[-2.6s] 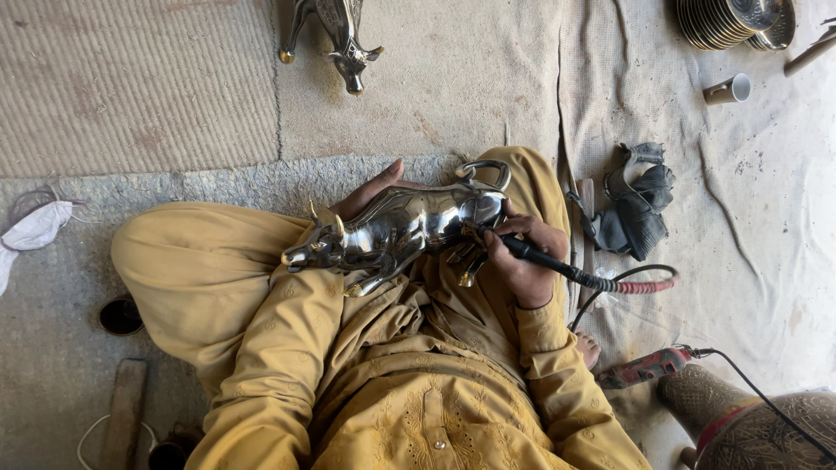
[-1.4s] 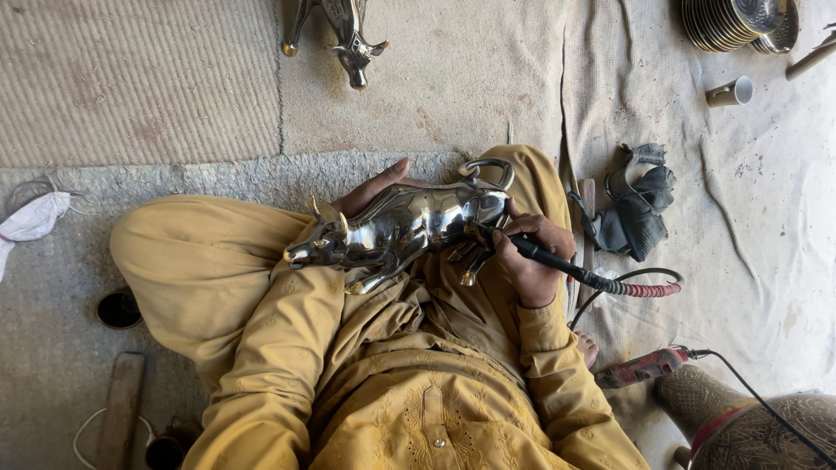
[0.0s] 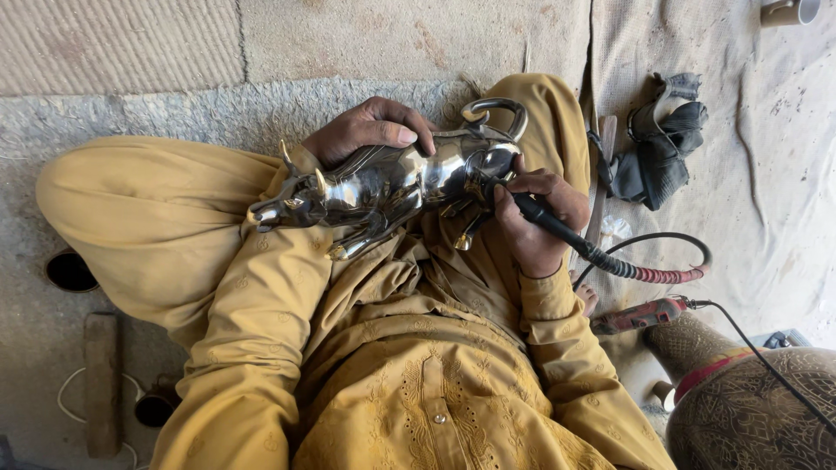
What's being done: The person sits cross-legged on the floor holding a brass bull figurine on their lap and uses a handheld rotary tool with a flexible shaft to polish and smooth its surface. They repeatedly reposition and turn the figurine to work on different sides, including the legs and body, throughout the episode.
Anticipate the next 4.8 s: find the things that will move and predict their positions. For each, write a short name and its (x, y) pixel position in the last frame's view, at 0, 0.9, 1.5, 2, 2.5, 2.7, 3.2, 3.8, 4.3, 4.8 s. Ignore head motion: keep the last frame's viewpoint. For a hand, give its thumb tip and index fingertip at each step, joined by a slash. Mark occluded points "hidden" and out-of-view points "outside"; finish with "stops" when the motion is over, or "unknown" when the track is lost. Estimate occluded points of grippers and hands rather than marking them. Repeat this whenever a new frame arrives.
shiny brass bull figurine: (392, 183) (392, 182) (393, 181) (391, 180) (393, 181) (393, 181) (394, 181) (390, 175) (421, 109) (397, 100)
black flexible-shaft rotary tool handpiece: (541, 215) (539, 208) (539, 209) (544, 213) (545, 217) (541, 215) (541, 219) (554, 208) (593, 208) (559, 209)
left hand: (406, 142)/(425, 152) (404, 142)/(424, 152) (405, 141)/(423, 152) (404, 142)/(424, 152) (407, 143)/(427, 149) (406, 142)/(426, 149) (407, 140)/(426, 149) (410, 123)/(451, 134) (394, 134)/(401, 70) (372, 138)/(395, 106)
right hand: (501, 186)/(513, 188) (497, 181)/(514, 178) (499, 183)/(513, 182) (503, 186)/(514, 186) (505, 190)/(516, 192) (501, 190)/(511, 191) (500, 195)/(509, 197) (514, 181)/(528, 180) (570, 170)/(580, 178) (510, 186)/(532, 178)

